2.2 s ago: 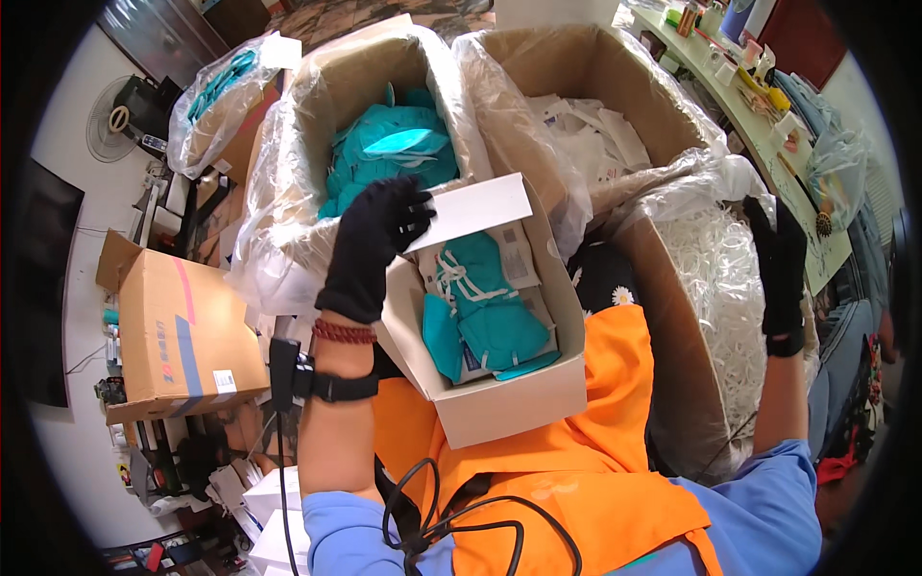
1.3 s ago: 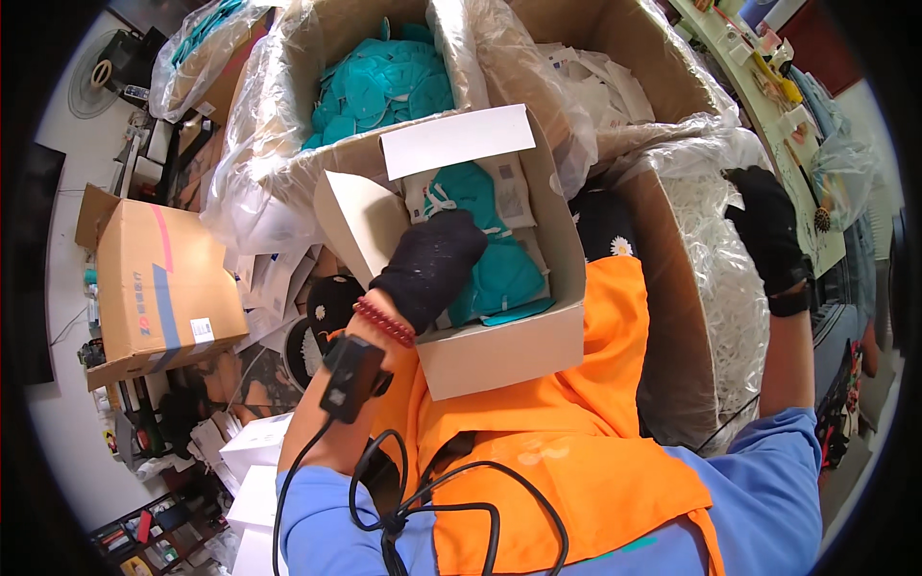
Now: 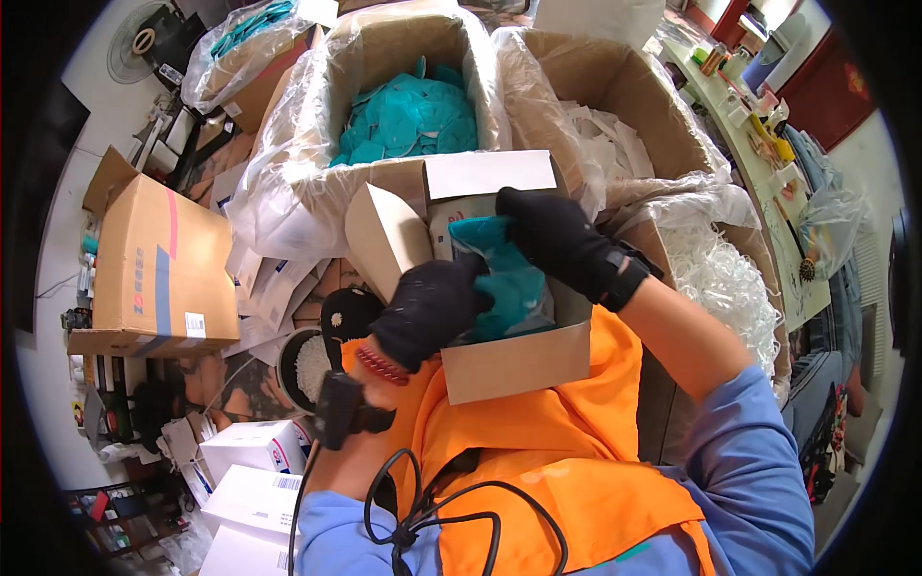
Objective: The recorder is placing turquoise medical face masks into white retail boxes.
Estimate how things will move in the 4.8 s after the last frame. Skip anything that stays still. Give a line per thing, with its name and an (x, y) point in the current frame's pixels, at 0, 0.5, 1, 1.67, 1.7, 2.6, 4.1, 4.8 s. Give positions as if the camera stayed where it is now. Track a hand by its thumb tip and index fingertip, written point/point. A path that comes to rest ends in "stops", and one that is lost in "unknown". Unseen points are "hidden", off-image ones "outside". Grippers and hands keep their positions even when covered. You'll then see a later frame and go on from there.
stack of turquoise face masks: (500, 274) (505, 266) (534, 227) (528, 235) (530, 230) (517, 214) (557, 228) (623, 182)
bunch of white ear straps: (463, 247) (464, 250) (466, 254) (471, 248) (470, 247) (454, 241) (504, 247) (550, 229)
left hand: (479, 292)/(477, 284) (471, 254)/(472, 232) (425, 245)/(433, 236) (473, 264)/(461, 254) (468, 263)/(458, 253) (496, 286)/(484, 247) (511, 274)/(498, 209) (498, 294)/(506, 290)
right hand: (514, 227)/(508, 216) (531, 225)/(522, 221) (554, 221)/(547, 212) (556, 225)/(554, 215) (562, 219)/(561, 210) (563, 226)/(556, 216) (571, 239)/(572, 204) (633, 179)/(621, 160)

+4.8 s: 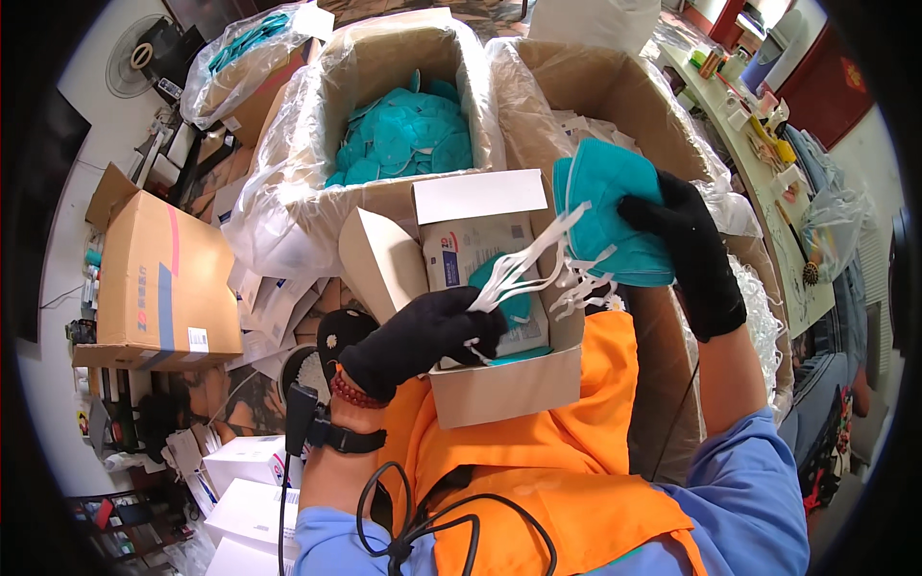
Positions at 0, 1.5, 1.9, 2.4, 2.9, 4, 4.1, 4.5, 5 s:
stack of turquoise face masks: (612, 213) (634, 185) (615, 206) (706, 371) (550, 401) (727, 360) (757, 304) (649, 220) (508, 176)
bunch of white ear straps: (533, 266) (549, 246) (548, 266) (555, 347) (543, 347) (683, 446) (750, 384) (568, 322) (464, 279)
left hand: (490, 319)/(500, 314) (488, 308)/(505, 317) (512, 321)/(525, 328) (478, 330)/(477, 321) (519, 404)/(530, 378) (359, 413)/(361, 421) (316, 391)/(320, 398) (295, 386)/(277, 370) (459, 323)/(425, 226)
right hand: (629, 203)/(617, 182) (652, 177)/(645, 157) (644, 194)/(631, 169) (678, 308)/(624, 252) (563, 419)/(544, 367) (720, 401)/(702, 356) (750, 320)/(748, 275) (667, 265)/(681, 190) (555, 174)/(521, 107)

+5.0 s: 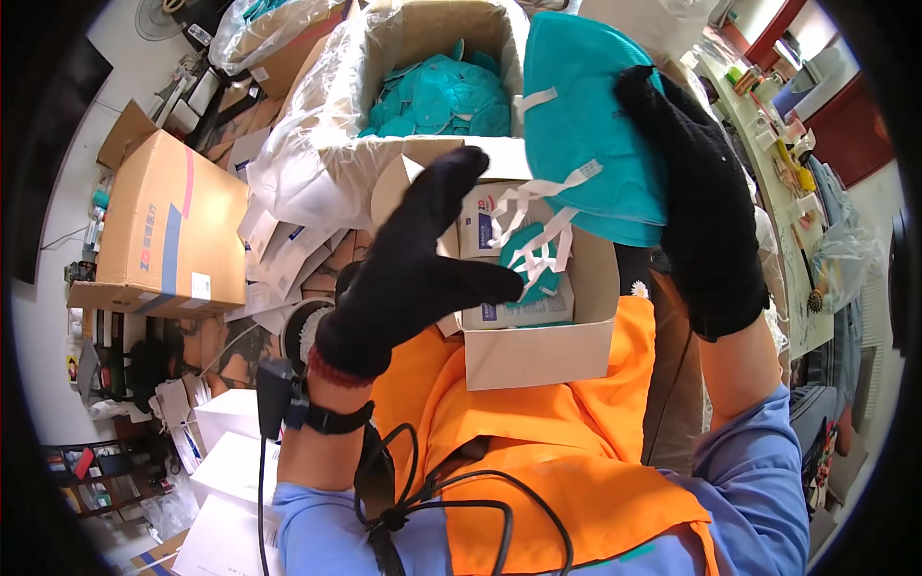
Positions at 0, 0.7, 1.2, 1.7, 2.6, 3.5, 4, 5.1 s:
stack of turquoise face masks: (594, 130) (671, 120) (556, 349) (559, 365) (672, 279) (576, 237) (572, 309) (536, 326)
bunch of white ear straps: (536, 223) (595, 233) (469, 423) (485, 429) (596, 251) (537, 202) (592, 287) (580, 307)
left hand: (513, 274)/(486, 173) (547, 316)/(551, 338) (545, 309)/(532, 295) (541, 403)/(551, 397) (299, 347)/(297, 336) (574, 256)/(564, 218) (544, 313)/(568, 263) (535, 262)/(549, 244)
right hand: (637, 135)/(615, 70) (702, 111)/(689, 89) (575, 351)/(559, 312) (600, 335)/(571, 287) (705, 290)/(693, 244) (605, 246)/(598, 224) (579, 322)/(566, 216) (575, 331)/(581, 305)

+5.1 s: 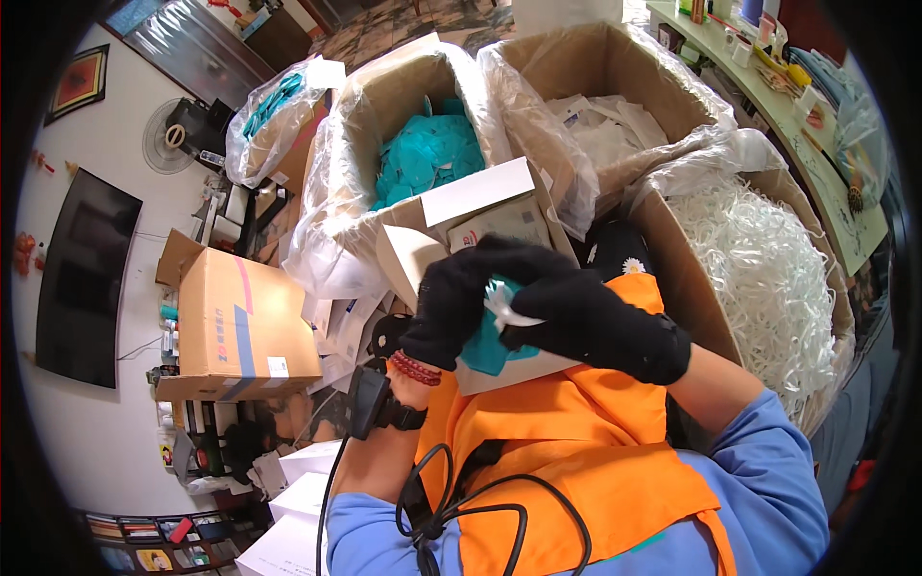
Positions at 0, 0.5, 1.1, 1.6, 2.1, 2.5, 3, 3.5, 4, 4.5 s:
stack of turquoise face masks: (493, 331) (424, 287) (451, 355) (449, 344) (476, 324) (481, 340) (365, 263) (483, 249) (424, 142) hidden
bunch of white ear straps: (503, 305) (435, 276) (477, 242) (502, 289) (510, 290) (452, 286) (623, 232) (728, 199) (780, 182) hidden
left hand: (496, 277)/(504, 259) (392, 234)/(390, 232) (416, 255)/(433, 278) (435, 240)/(476, 237) (463, 256)/(460, 255) (463, 257)/(472, 246) (339, 232)/(349, 226) (455, 237)/(464, 222) (373, 151)/(383, 150) (503, 299)/(498, 264)
right hand: (506, 327)/(502, 304) (415, 454)/(430, 436) (451, 255)/(459, 263) (485, 331)/(475, 307) (518, 320)/(531, 301) (458, 297)/(449, 292) (420, 469)/(432, 454) (486, 265)/(489, 265) (764, 179)/(775, 176) (819, 231)/(822, 212)

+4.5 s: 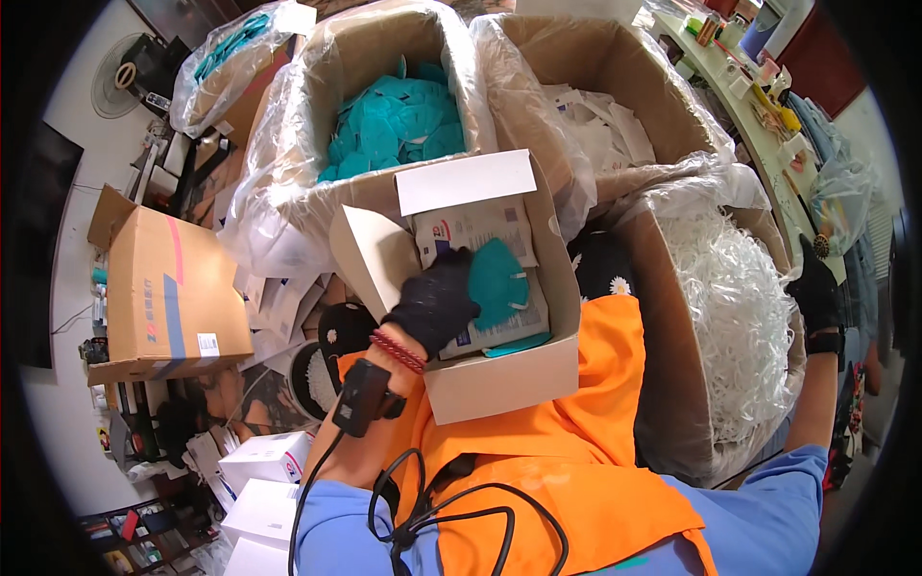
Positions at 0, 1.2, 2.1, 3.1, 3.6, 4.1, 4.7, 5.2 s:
single turquoise face mask: (497, 284) (498, 341) (478, 329) (506, 300) stops
white mask packet: (493, 317) (493, 317) (445, 324) (465, 337) (474, 367) (531, 343) (499, 349) (499, 349)
white mask packet: (473, 233) (473, 233) (473, 233) (473, 233) (473, 233) (469, 247) (471, 282) (497, 311)
left hand: (472, 304)/(469, 263) (550, 378)/(563, 361) (521, 368)/(526, 351) (459, 272)/(455, 273) (472, 315)/(471, 310) (493, 349)/(492, 346) (440, 263)/(424, 241) (465, 257)/(468, 257)
right hand: (793, 280)/(800, 265) (477, 326)/(473, 311) (467, 314)/(460, 294) (490, 365)/(496, 355) (496, 367)/(486, 357) (479, 272)/(450, 220) (478, 259)/(475, 240) (471, 279)/(473, 275)

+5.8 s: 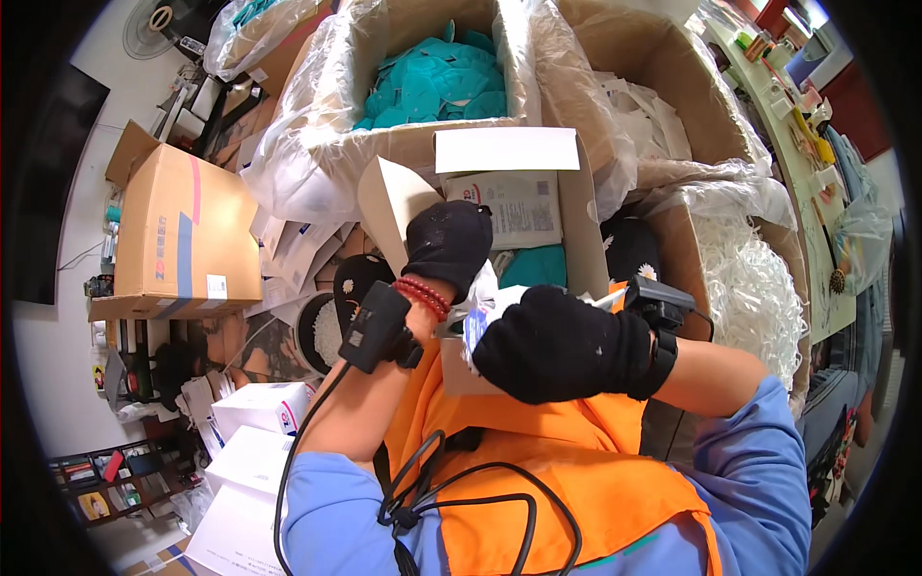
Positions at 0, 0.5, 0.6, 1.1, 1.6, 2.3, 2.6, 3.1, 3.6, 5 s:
white mask packet: (493, 302) (529, 310) (539, 298) (536, 291) (515, 304) hidden hidden hidden hidden hidden
white mask packet: (504, 209) (504, 209) (504, 209) (491, 199) (520, 245) (513, 276) (484, 270) (471, 285) (533, 290) (528, 278)
stack of white mask packets: hidden hidden hidden (506, 206) (506, 206) (506, 206) (506, 206) (506, 206) (506, 206) (518, 242)
left hand: (472, 226)/(469, 221) (489, 299)/(491, 295) (492, 306)/(492, 303) (490, 298)/(488, 297) (485, 219)/(477, 211) (503, 199)/(501, 212) (491, 192)/(492, 196) (479, 222)/(476, 196) (487, 312)/(488, 305) (458, 236)/(462, 217)
right hand: (507, 363)/(516, 355) (523, 307)/(516, 279) (513, 271)/(507, 226) (494, 218)/(486, 194) (516, 225)/(509, 209) (511, 241)/(511, 239) (504, 289)/(510, 281) (509, 301)/(508, 288) (505, 284)/(492, 263) (527, 238)/(517, 220)

